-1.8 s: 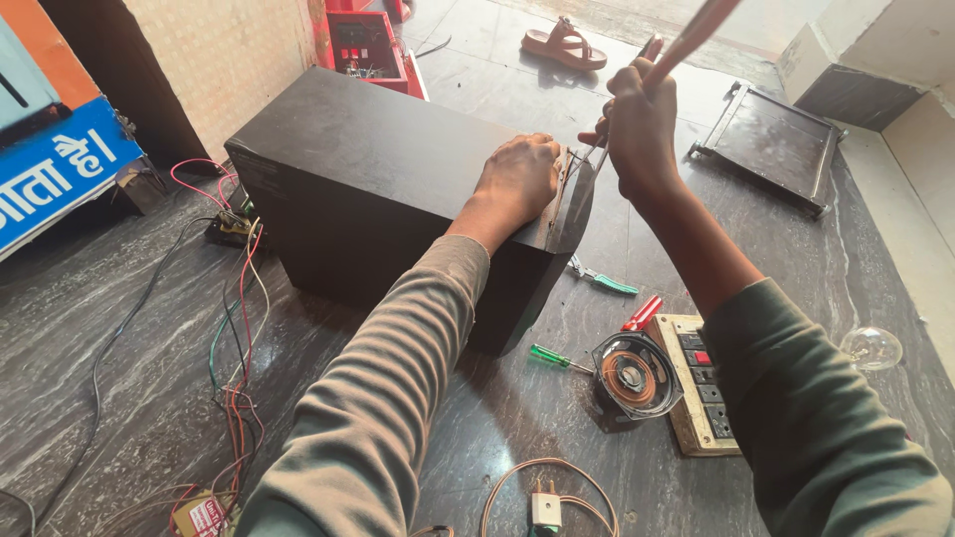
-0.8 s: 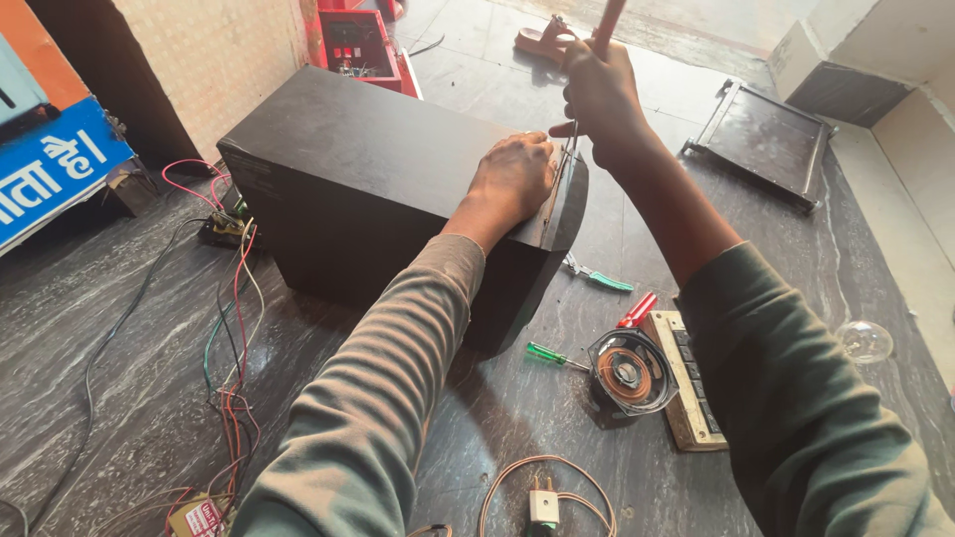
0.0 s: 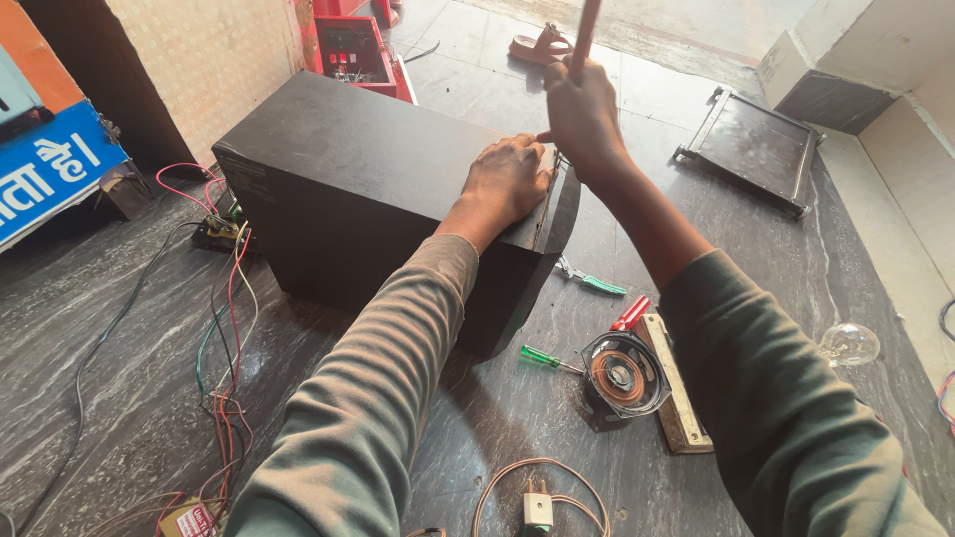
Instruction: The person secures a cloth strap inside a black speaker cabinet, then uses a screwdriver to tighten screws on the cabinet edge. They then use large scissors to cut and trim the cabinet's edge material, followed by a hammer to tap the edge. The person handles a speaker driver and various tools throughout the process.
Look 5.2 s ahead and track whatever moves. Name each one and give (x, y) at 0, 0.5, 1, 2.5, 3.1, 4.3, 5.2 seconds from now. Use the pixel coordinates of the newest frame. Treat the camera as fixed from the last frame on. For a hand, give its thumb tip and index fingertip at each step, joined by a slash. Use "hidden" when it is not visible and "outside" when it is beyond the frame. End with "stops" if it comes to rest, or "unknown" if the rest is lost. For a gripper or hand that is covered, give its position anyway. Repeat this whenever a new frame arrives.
red-handled scissors: (577, 72) (617, 86) (621, 89) (645, 116) (596, 128) (660, 178) (608, 274)
black speaker cabinet: (394, 206) (395, 206) (409, 203) (411, 198) (414, 194) (410, 203) (420, 192)
left hand: (549, 169)/(539, 155) (556, 172)/(538, 148) (564, 179)/(542, 149) (556, 190)/(573, 180) (559, 188)/(561, 179) (535, 186)/(528, 194) (555, 168)/(539, 179)
right hand: (554, 79)/(547, 94) (593, 87)/(578, 98) (594, 97)/(585, 106) (611, 119)/(619, 125) (566, 138)/(575, 145) (618, 151)/(639, 172) (565, 233)/(583, 248)

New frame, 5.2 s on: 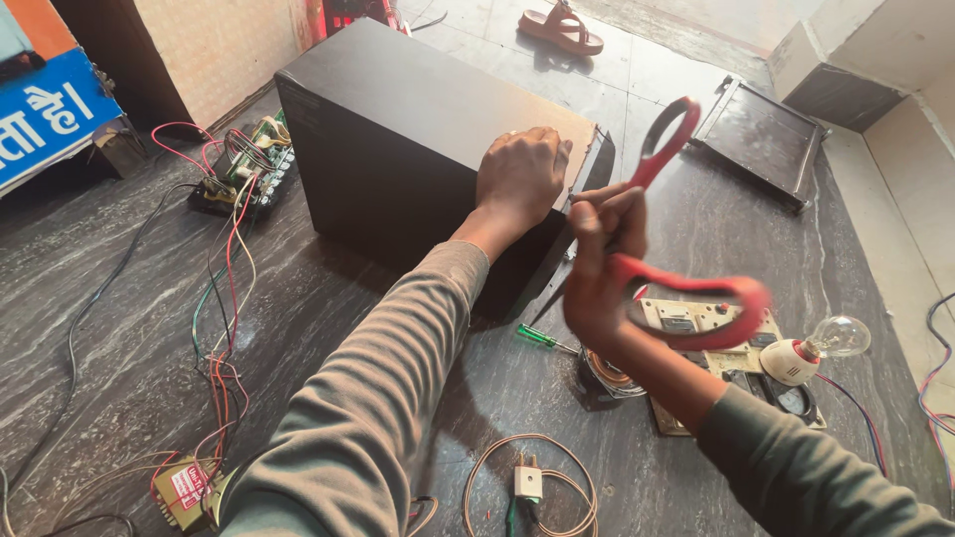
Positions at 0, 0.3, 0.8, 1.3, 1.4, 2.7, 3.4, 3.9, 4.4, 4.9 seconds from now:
red-handled scissors: (619, 251) (541, 259) (527, 272) (516, 292) (520, 288) (526, 260) (518, 279) (505, 263) (523, 259) (531, 255)
left hand: (568, 144)/(550, 155) (569, 148)/(555, 155) (547, 125)/(550, 146) (615, 150)/(603, 169) (612, 155)/(598, 174) (591, 130)/(596, 152) (541, 199)/(549, 227) (539, 220)/(543, 243) (547, 206)/(541, 236) (545, 209)/(545, 237)
right hand: (578, 208)/(596, 224) (504, 232)/(533, 244) (488, 254)/(519, 256) (490, 255)/(531, 223) (489, 260)/(537, 214) (579, 208)/(559, 195) (585, 195)/(567, 193) (583, 193)/(568, 188) (586, 186)/(569, 188) (591, 138)/(580, 132)

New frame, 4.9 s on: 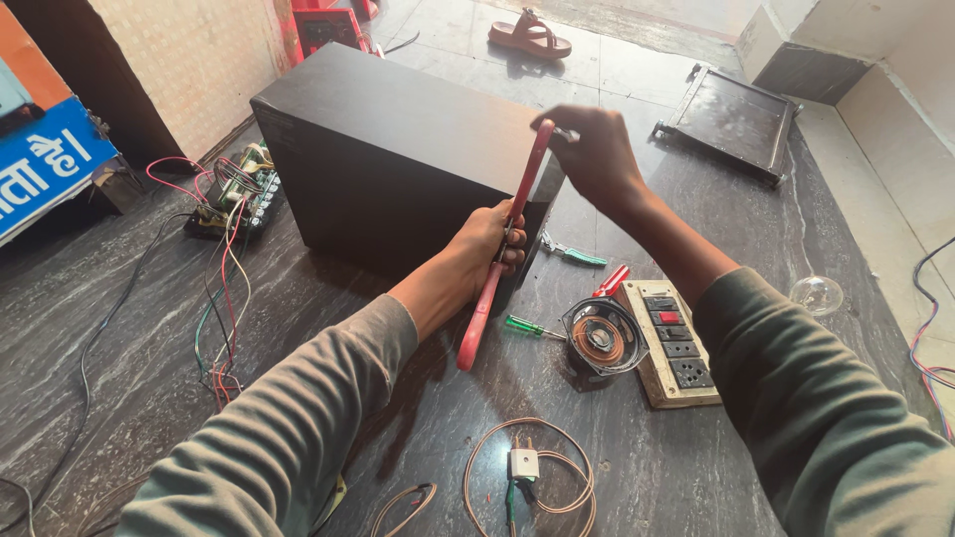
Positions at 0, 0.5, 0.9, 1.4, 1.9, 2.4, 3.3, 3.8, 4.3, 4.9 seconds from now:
speaker driver with copper centre: (601, 337) (601, 337) (601, 337) (601, 337) (601, 337) (601, 337) (601, 337) (601, 337) (599, 327) (650, 155)
red-handled screwdriver: (610, 283) (610, 283) (610, 283) (610, 283) (610, 283) (610, 283) (610, 283) (610, 283) (610, 283) (584, 218)
left hand: (513, 199)/(516, 224) (520, 200)/(518, 218) (518, 194)/(519, 215) (521, 197)/(519, 219) (519, 195)/(518, 220) (516, 190)/(513, 216) (521, 225)/(523, 238) (521, 227)/(522, 243) stops
right hand: (544, 127)/(534, 122) (525, 142)/(528, 129) (523, 111)/(534, 90) (527, 59)/(543, 28) (496, 117)/(511, 100) (512, 155)/(523, 142) (516, 152)/(522, 132) (564, 324)/(597, 275) (574, 339)/(594, 290) (645, 161)/(642, 107)

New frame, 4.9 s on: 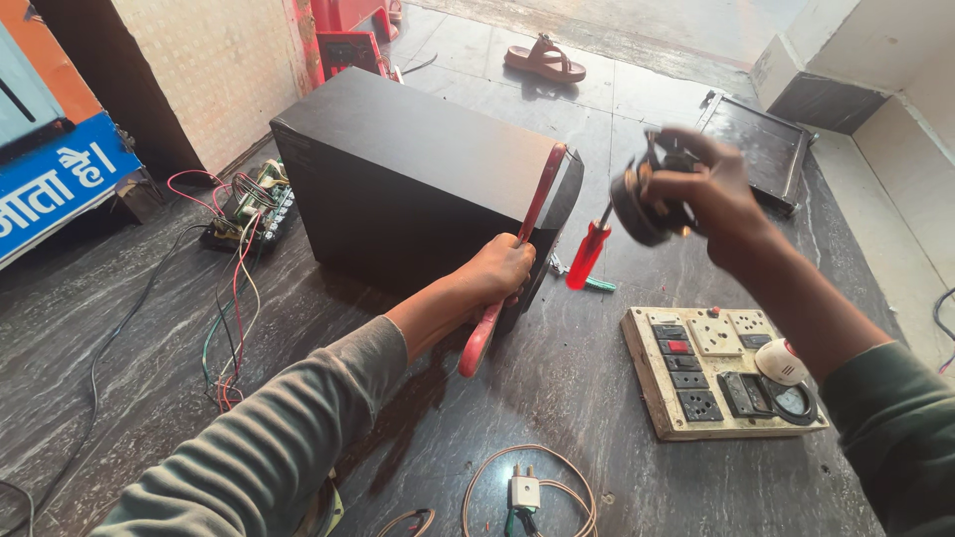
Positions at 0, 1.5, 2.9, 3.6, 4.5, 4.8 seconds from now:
speaker driver with copper centre: (658, 191) (680, 241) (682, 234) (574, 379) (591, 351) (591, 351)
red-handled screwdriver: (591, 248) (657, 323) (529, 466) stops
small green screwdriver: hidden hidden (654, 303) (554, 420) (625, 397) hidden
right hand: (654, 192)/(652, 139) (688, 223)/(697, 213) (689, 196)/(672, 204) (590, 346)/(574, 325) (604, 419)/(630, 413) (586, 399)/(612, 402)

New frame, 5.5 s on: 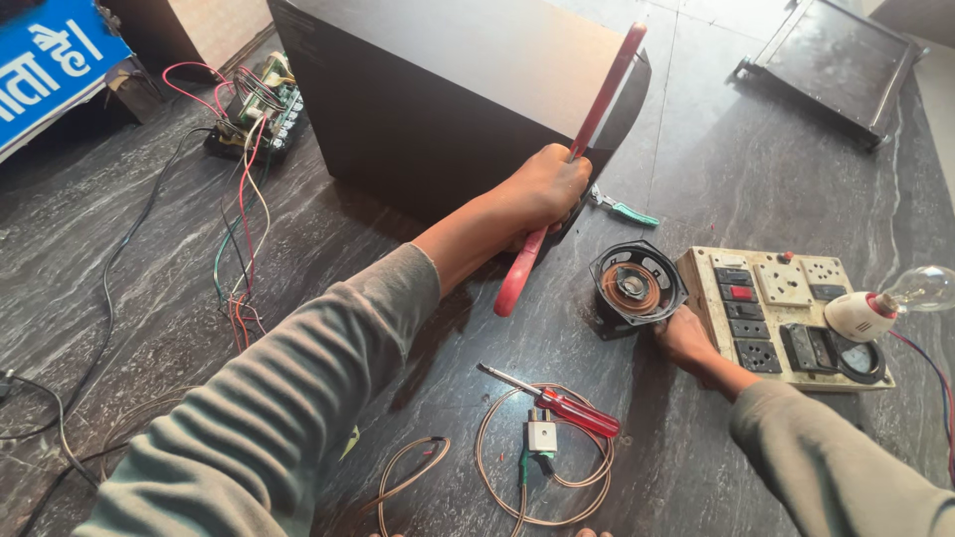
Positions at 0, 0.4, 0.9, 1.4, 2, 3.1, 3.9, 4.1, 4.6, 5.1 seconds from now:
red-handled scissors: (564, 179) (561, 182) (565, 192) (491, 281) (401, 291) stops
left hand: (582, 167)/(574, 195) (576, 169)/(569, 197) (591, 165)/(582, 190) (520, 267)/(505, 249) (430, 230)/(427, 203) unknown
right hand: (652, 320)/(655, 304) (690, 339)/(697, 337) (610, 262)/(601, 251) (507, 232)/(488, 241) (444, 213)/(453, 188) unknown

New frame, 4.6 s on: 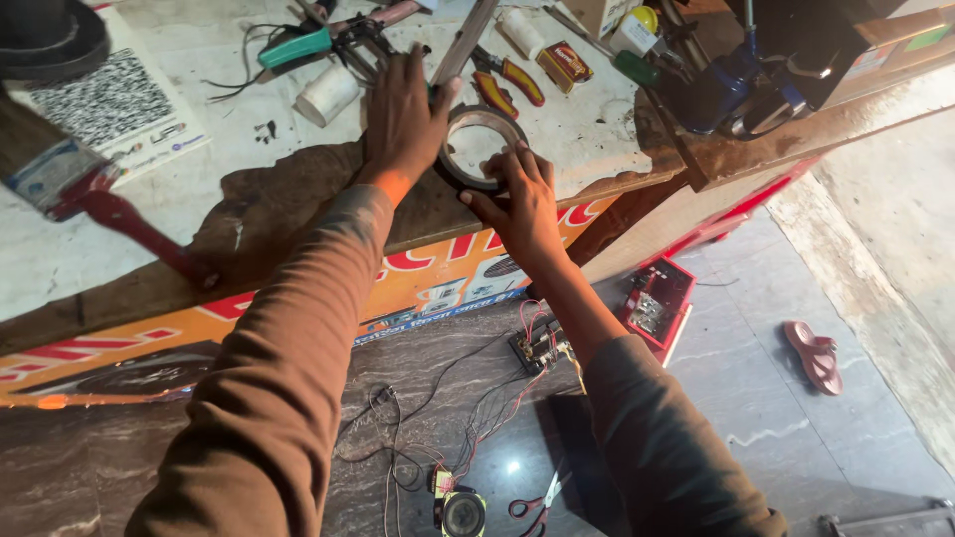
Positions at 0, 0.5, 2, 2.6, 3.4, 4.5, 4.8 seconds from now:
red-handled scissors: (543, 504) (543, 504) (543, 504) (543, 504) (543, 504) (520, 484) (537, 509)
black speaker cabinet: (575, 455) (575, 455) (575, 455) (575, 455) hidden (599, 441) (599, 441)
claw hammer: (467, 39) (482, 25) (578, 203) outside outside outside outside
left hand: (453, 85)/(419, 46) (452, 109)/(435, 107) (450, 132)/(447, 91) (627, 494)/(631, 486) unknown
right hand: (463, 195)/(490, 167) (465, 39)/(491, 72) (568, 274)/(580, 265) outside outside (562, 536)/outside (562, 525)/(553, 523)

